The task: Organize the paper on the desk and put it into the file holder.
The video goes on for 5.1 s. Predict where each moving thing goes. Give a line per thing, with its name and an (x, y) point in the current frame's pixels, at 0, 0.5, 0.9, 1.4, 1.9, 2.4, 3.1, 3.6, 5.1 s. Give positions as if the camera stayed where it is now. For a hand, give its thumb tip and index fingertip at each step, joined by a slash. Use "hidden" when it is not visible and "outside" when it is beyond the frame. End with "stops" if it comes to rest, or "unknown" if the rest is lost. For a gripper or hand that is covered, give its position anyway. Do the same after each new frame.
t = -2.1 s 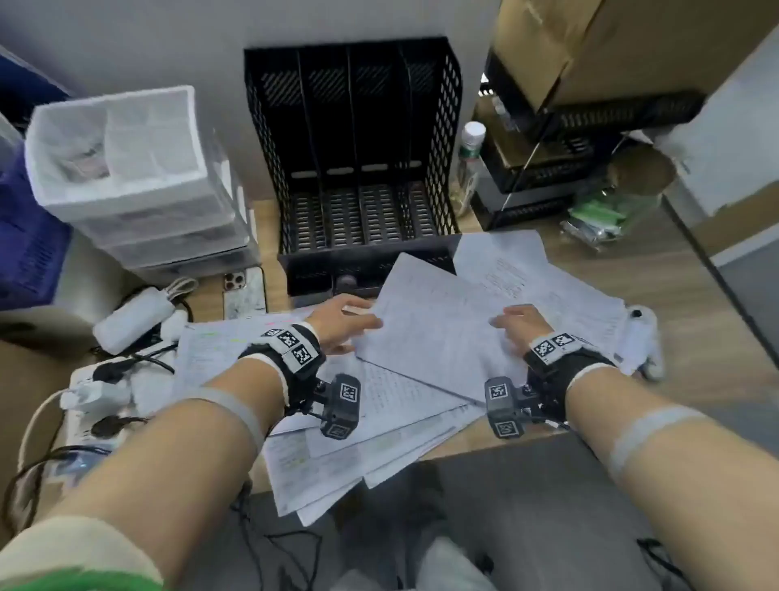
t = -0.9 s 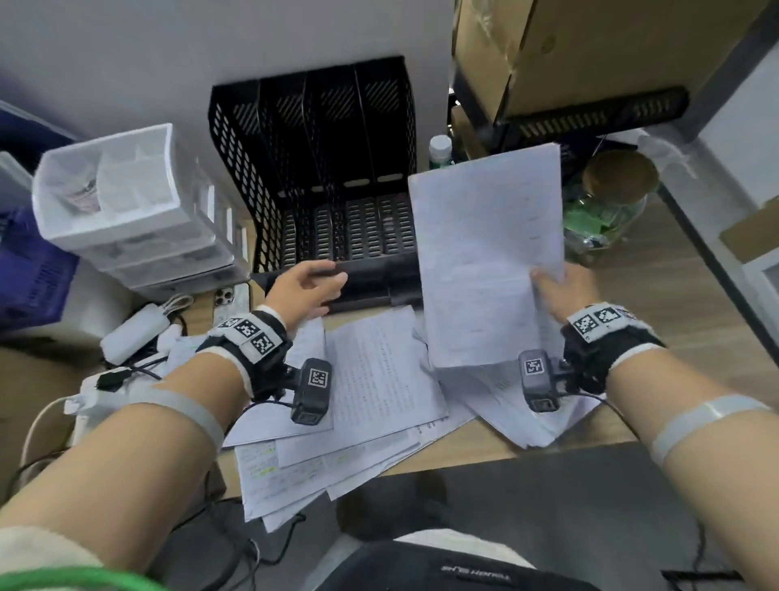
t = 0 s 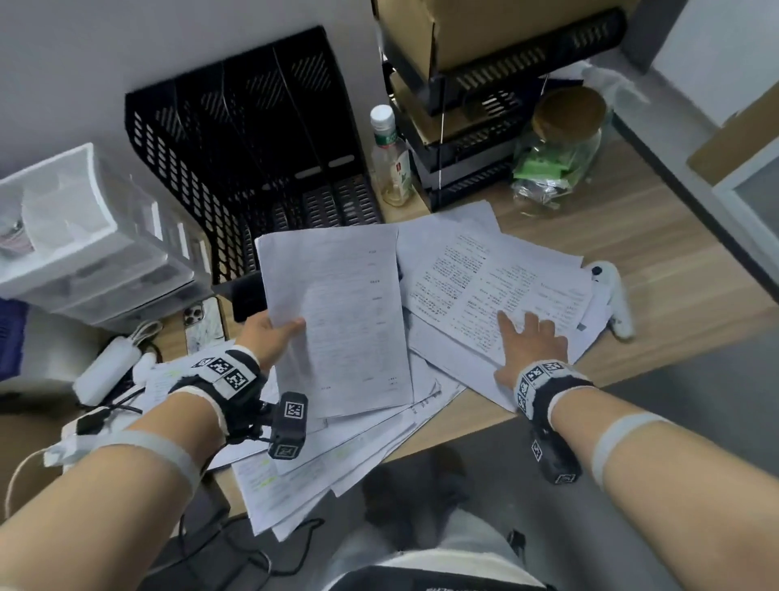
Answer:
stack of faintly printed forms: (337, 319) (334, 289) (325, 271) (314, 262) (500, 286) (516, 318) (504, 233) (322, 233) (271, 253)
densely printed sheet: (493, 292) (502, 256) (450, 282) (384, 390) (378, 394) stops
left hand: (300, 321)/(298, 317) (300, 293)/(303, 288) (290, 281)/(298, 275) (284, 281)/(291, 277) (447, 283)/(448, 277) (442, 286)/(425, 263) (415, 206)/(426, 198) (234, 176)/(217, 193) (217, 251)/(224, 252)
right hand: (502, 376)/(504, 313) (541, 322)/(529, 283) (487, 344)/(466, 308) (362, 408)/(366, 389) (565, 336)/(559, 330) (583, 339)/(597, 330) (600, 239)/(654, 216) (376, 200)/(369, 191) (300, 194)/(292, 154)

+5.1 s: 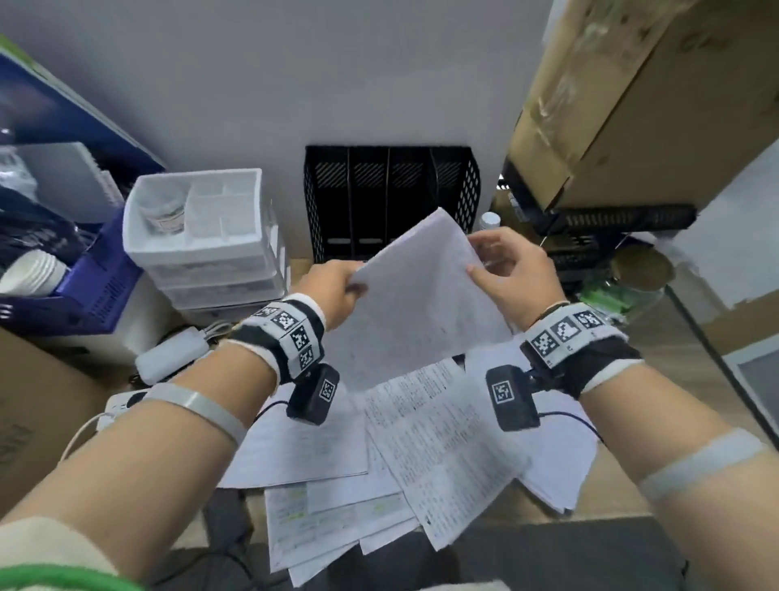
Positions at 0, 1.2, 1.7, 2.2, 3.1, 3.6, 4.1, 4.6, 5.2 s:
stack of faintly printed forms: (414, 302) (309, 323) (296, 314) (310, 182) (350, 171) (339, 204) (336, 246) stops
stack of highlighted notes: hidden hidden hidden hidden hidden hidden hidden (277, 423) (287, 389)
left hand: (362, 286)/(367, 288) (278, 347)/(272, 337) (258, 333)/(259, 344) (285, 294)/(277, 214) (349, 273)/(325, 233) (335, 281)/(331, 253) (300, 298)/(307, 307) (229, 418)/(221, 395) (206, 403)/(216, 382)
right hand: (467, 267)/(469, 237) (343, 344)/(346, 340) (321, 305)/(356, 303) (301, 205)/(286, 186) (350, 185)/(341, 171) (342, 230)/(346, 221) (335, 287)/(320, 281) (358, 450)/(369, 456) (367, 429)/(363, 423)

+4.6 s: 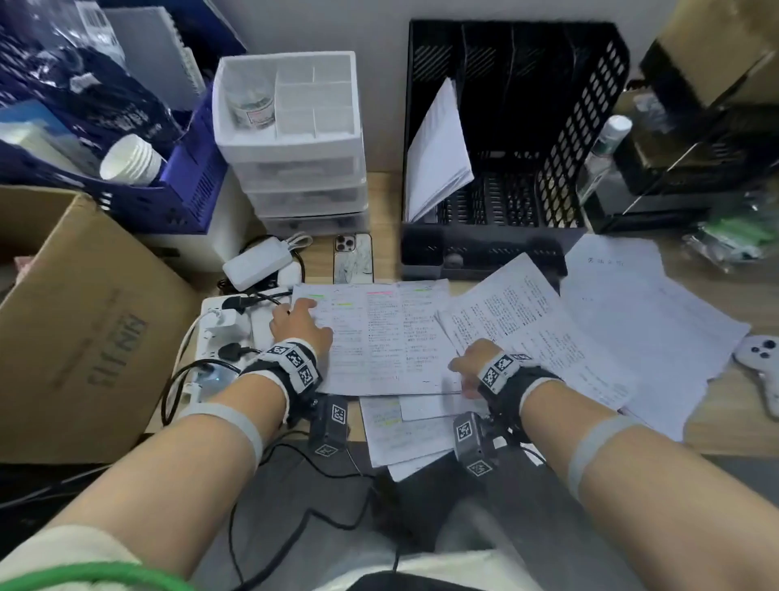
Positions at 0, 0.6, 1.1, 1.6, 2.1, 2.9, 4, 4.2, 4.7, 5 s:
stack of highlighted notes: (371, 338) (393, 301) (425, 262) (500, 278) (515, 286) (485, 297) (509, 355) (508, 353) (512, 342) (498, 346)
densely printed sheet: (529, 329) (529, 329) (540, 369) (586, 363) (560, 366) hidden hidden hidden hidden hidden
left hand: (324, 329)/(313, 307) (314, 309)/(321, 289) (359, 294)/(350, 281) (435, 315)/(435, 290) (457, 330)/(462, 296) (432, 349)/(436, 321) (424, 389)/(439, 385) (423, 393)/(426, 381) (418, 376)/(429, 392) (421, 387)/(423, 385)
right hand: (453, 370)/(464, 376) (475, 348)/(468, 342) (593, 419)/(598, 397) (650, 393)/(642, 389) (539, 397)/(535, 403) (522, 439)/(511, 452) (576, 332)/(581, 331) (576, 325)/(569, 321) (581, 295)/(577, 299) (563, 295)/(559, 302)

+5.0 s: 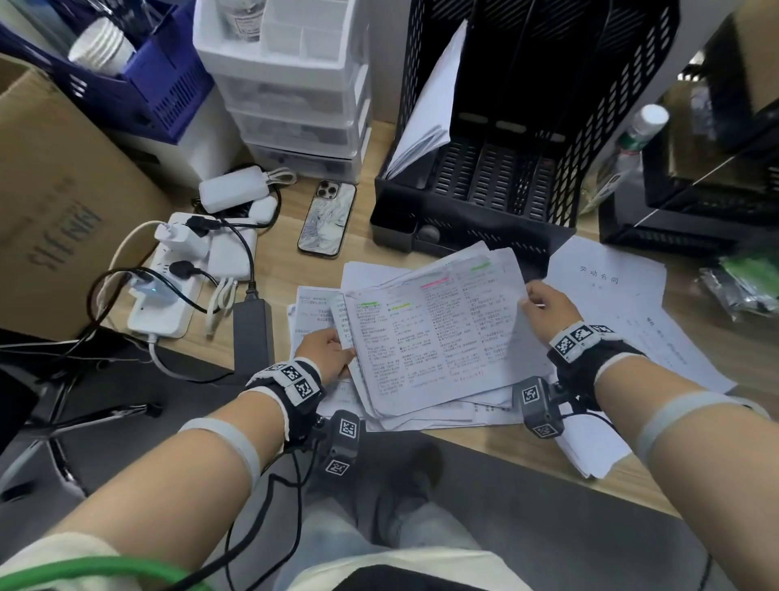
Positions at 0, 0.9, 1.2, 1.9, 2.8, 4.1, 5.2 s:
stack of highlighted notes: (441, 331) (444, 339) (443, 347) (424, 292) (436, 191) (434, 111) (436, 283)
left hand: (352, 351)/(354, 349) (315, 339)/(304, 318) (310, 337)/(293, 319) (226, 194)/(236, 196) outside (348, 166)/(346, 142) (375, 274)/(375, 249)
right hand: (525, 296)/(520, 302) (513, 353)/(512, 350) (513, 371)/(514, 377) (525, 291)/(521, 308) (586, 101)/(546, 112) (589, 123)/(596, 67) (492, 339)/(495, 324)

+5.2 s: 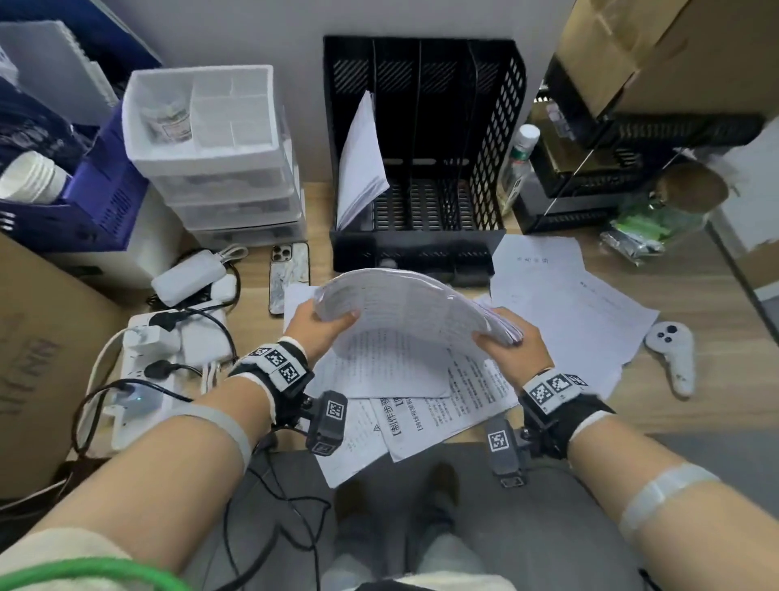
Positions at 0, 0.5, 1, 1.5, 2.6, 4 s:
stack of highlighted notes: (416, 305) (432, 261) (456, 185) (464, 153) (415, 78) (403, 168)
stack of typed text pages: (383, 363) (383, 363) (383, 363) (383, 363) (383, 363) (407, 322)
left hand: (360, 314)/(354, 292) (366, 278)/(359, 270) (357, 239)/(385, 233) (408, 323)/(396, 214) (409, 175)/(399, 151) (318, 347)/(303, 340)
right hand: (477, 336)/(475, 323) (500, 265)/(498, 259) (498, 131)/(506, 166) (480, 123)/(493, 124) (413, 99)/(416, 88) (471, 360)/(467, 340)

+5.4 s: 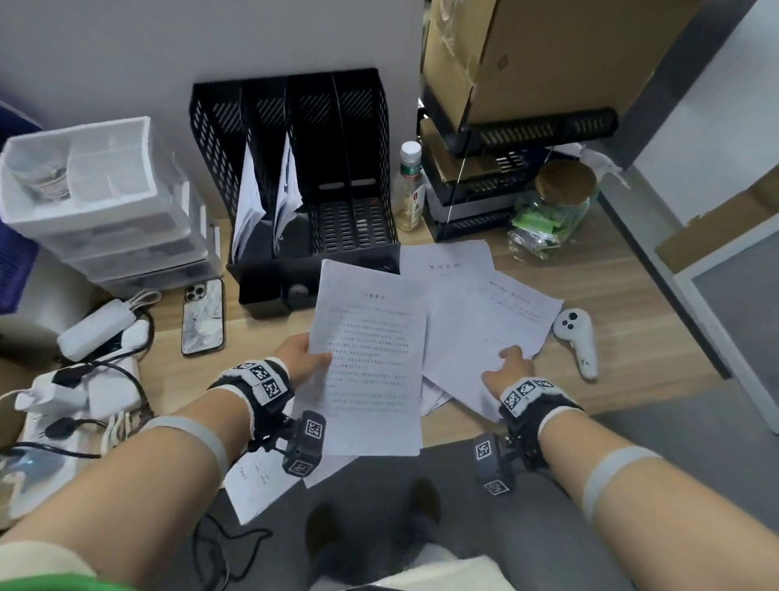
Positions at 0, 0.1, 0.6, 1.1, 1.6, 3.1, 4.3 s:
stack of typed text pages: (368, 359) (367, 363) (396, 363) (464, 312) (477, 316) (397, 376) (448, 372)
left hand: (334, 356)/(334, 349) (333, 356)/(333, 351) (365, 351)/(361, 350) (434, 307)/(427, 296) (438, 310)/(437, 312) (314, 378)/(324, 375) (354, 384)/(348, 376)
right hand: (487, 378)/(503, 359) (506, 390)/(532, 377) (498, 363)/(506, 377) (516, 355)/(514, 364) (517, 335)/(523, 330) (455, 420)/(456, 421) (555, 431)/(549, 418)

